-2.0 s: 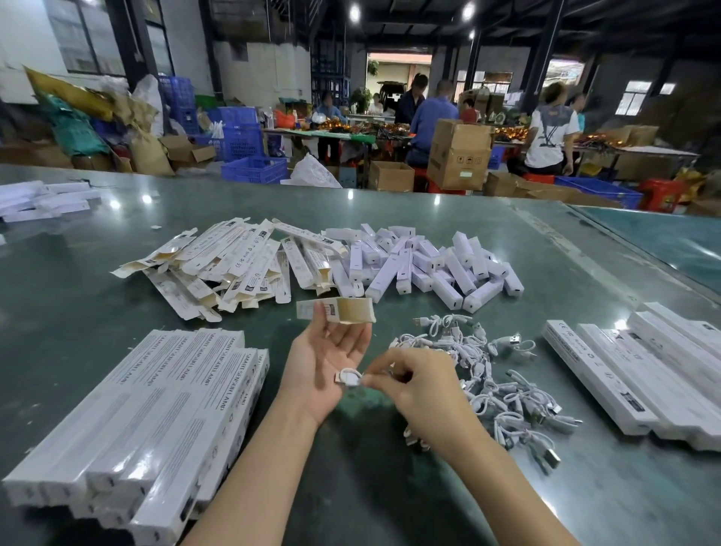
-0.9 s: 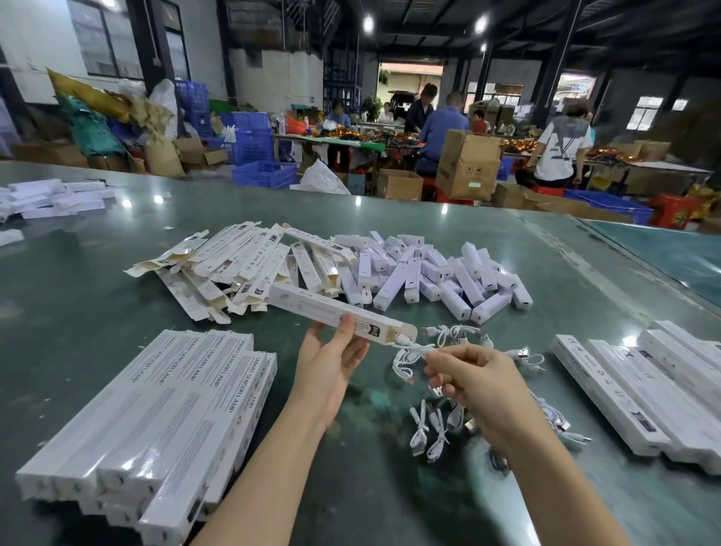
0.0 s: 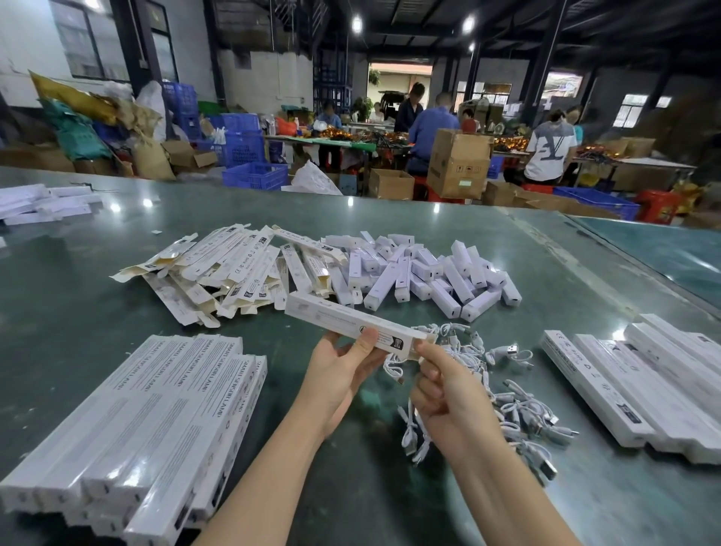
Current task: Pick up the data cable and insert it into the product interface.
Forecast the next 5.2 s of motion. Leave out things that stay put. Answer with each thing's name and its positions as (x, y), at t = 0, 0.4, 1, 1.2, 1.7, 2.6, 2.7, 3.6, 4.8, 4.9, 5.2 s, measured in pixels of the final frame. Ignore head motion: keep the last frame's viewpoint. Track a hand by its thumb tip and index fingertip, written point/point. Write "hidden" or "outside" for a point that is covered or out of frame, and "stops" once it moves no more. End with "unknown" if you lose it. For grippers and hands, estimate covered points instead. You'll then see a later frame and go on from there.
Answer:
long white packaging box: (351, 324) (353, 325) (344, 323) (342, 325) (344, 327) (340, 328) (339, 328) (336, 324) (347, 327) (361, 324) (339, 346)
left hand: (374, 332)/(373, 321) (375, 332)/(375, 324) (373, 330)/(373, 315) (369, 329)/(374, 316) (371, 332)/(374, 316) (366, 330)/(377, 323) (366, 330)/(378, 323) (362, 324)/(373, 316) (372, 337)/(383, 321) (360, 323)/(355, 306) (317, 313)/(314, 300)
right hand: (410, 346)/(417, 353) (411, 343)/(424, 349) (405, 344)/(406, 341) (402, 344)/(404, 340) (405, 341)/(400, 347) (409, 345)/(421, 335) (407, 344)/(413, 336) (390, 342)/(392, 325) (406, 350)/(401, 337) (402, 356)/(403, 333) (365, 400)/(342, 355)

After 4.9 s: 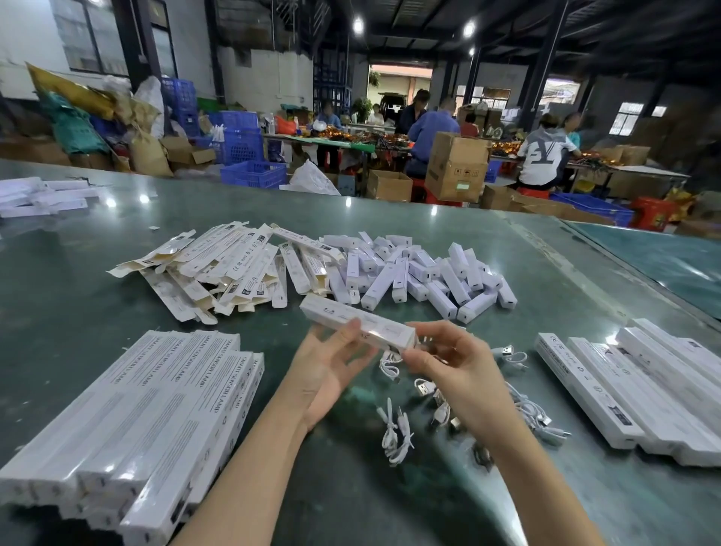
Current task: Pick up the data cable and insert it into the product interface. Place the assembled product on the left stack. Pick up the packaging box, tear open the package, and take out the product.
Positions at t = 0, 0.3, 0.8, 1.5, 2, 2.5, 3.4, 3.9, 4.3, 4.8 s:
long white packaging box: (358, 323) (336, 345) (334, 343) (291, 393) (256, 408) (241, 385) (203, 423) stops
long white packaging box: (294, 269) (294, 269) (294, 269) (294, 269) (294, 269) (294, 269) (294, 269) (299, 259) (327, 307) (339, 297)
left hand: (358, 322)/(353, 305) (315, 311)/(312, 298) (320, 314)/(334, 314) (243, 378)/(232, 331) (233, 381)/(226, 330) (226, 389)/(225, 330) (293, 331)/(287, 361) (282, 323)/(292, 351) (331, 325)/(324, 305) (346, 316)/(354, 313)
right hand: (399, 356)/(401, 333) (361, 398)/(340, 353) (331, 388)/(323, 341) (274, 457)/(266, 417) (227, 500)/(224, 466) (176, 500)/(199, 461) (288, 307)/(290, 293) (323, 264)/(321, 283) (393, 346)/(379, 339) (378, 348)/(385, 343)

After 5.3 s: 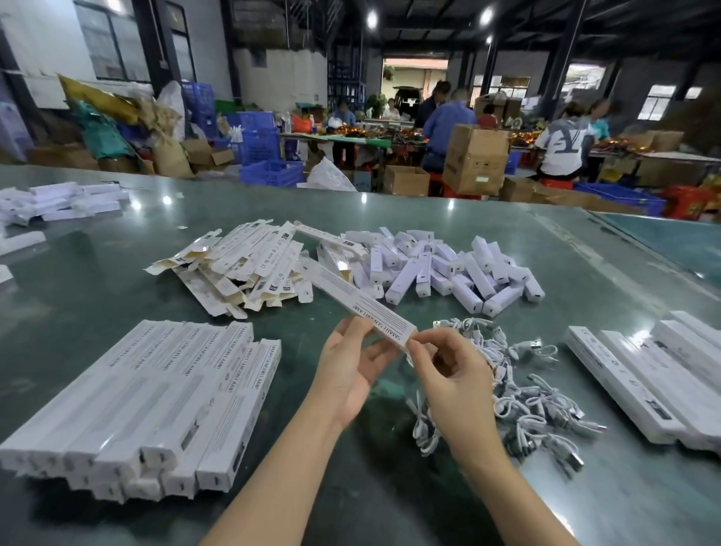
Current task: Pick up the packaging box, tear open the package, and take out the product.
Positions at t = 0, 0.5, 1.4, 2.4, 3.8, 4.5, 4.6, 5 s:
long white packaging box: (358, 302) (360, 300) (365, 300) (384, 313) (330, 298) (347, 309) (346, 310) (361, 309)
white stick-shaped product: (402, 280) (402, 280) (402, 280) (402, 280) (424, 323) (415, 322) (410, 319) hidden
left hand: (374, 318)/(378, 312) (383, 321)/(381, 308) (384, 318)/(387, 308) (399, 313)/(406, 348) (348, 299)/(353, 314) (373, 306)/(387, 311) (368, 304)/(386, 309) (384, 307)/(402, 320)
right hand: (410, 342)/(409, 343) (413, 338)/(406, 327) (416, 342)/(410, 331) (403, 354)/(409, 324) (452, 304)/(445, 310) (417, 327)/(425, 320) (418, 327)/(444, 312) (398, 339)/(385, 341)

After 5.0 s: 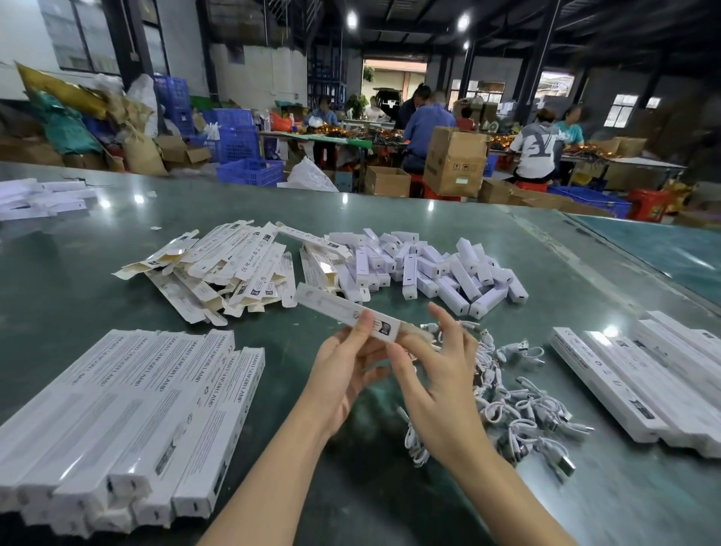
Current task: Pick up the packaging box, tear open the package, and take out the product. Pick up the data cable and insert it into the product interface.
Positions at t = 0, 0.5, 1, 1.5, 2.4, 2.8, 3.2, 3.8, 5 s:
long white packaging box: (349, 314) (340, 316) (339, 314) (353, 319) (346, 316) (346, 313) (328, 315) (338, 316) (356, 318)
coiled white data cable: (408, 360) (408, 360) (398, 349) (397, 341) (399, 337) (399, 350) (432, 308) (408, 338) hidden
left hand: (373, 313)/(391, 325) (354, 309)/(376, 321) (340, 305)/(361, 312) (347, 306)/(373, 319) (341, 302)/(354, 313) (347, 303)/(375, 318) (342, 307)/(358, 311) (359, 314)/(368, 315) (384, 325)/(393, 323)
right hand: (389, 345)/(375, 347) (437, 325)/(433, 340) (400, 356)/(398, 356) (415, 337)/(417, 342) (408, 348)/(414, 349) (407, 362)/(418, 374) (436, 325)/(436, 333) (417, 354)/(423, 366) (414, 346)/(412, 358)

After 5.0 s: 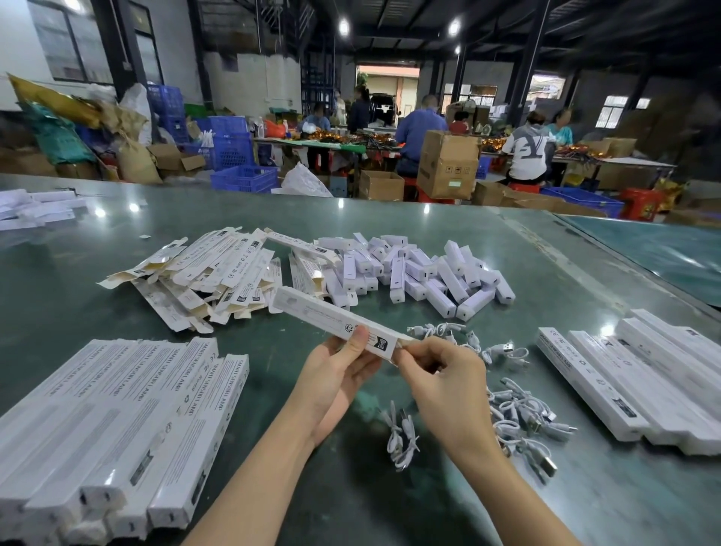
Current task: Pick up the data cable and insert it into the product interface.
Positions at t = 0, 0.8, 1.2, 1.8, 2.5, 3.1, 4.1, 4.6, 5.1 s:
long white packaging box: (338, 323) (330, 326) (336, 327) (332, 325) (329, 322) (333, 322) (371, 339) (382, 339) (390, 339)
left hand: (365, 329)/(377, 327) (361, 327)/(376, 328) (370, 332)/(384, 333) (370, 335)/(381, 332) (363, 329)/(373, 326) (366, 333)/(377, 329) (310, 317)/(311, 308) (320, 319)/(315, 310) (322, 318)/(331, 309)
right hand: (396, 350)/(394, 361) (396, 360)/(402, 341) (399, 352)/(407, 346) (400, 357)/(399, 353) (401, 343)/(398, 332) (396, 349)/(398, 337) (409, 367)/(417, 344) (422, 365)/(415, 331) (427, 364)/(420, 334)

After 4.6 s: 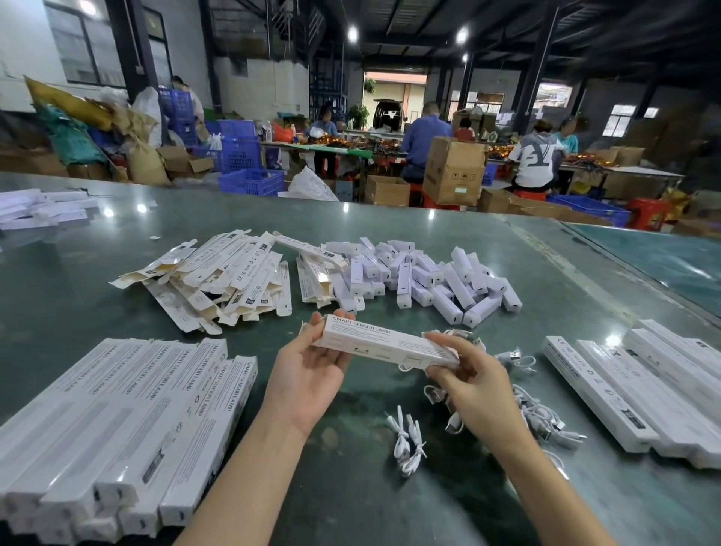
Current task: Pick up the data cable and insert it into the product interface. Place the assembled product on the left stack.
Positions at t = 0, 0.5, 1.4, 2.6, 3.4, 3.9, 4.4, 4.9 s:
long white packaging box: (389, 344) (396, 344) (393, 346) (384, 342) (228, 368) (209, 408) (203, 420) (203, 420)
left hand: (329, 323)/(324, 314) (331, 322)/(340, 313) (326, 321)/(339, 314) (352, 330)/(332, 298) unknown
right hand: (429, 371)/(423, 337) (434, 370)/(427, 340) (441, 373)/(426, 348) (431, 376)/(416, 342) (171, 403)/(198, 399) (151, 406)/(190, 400) (310, 296)/(316, 290) (310, 298)/(313, 303)

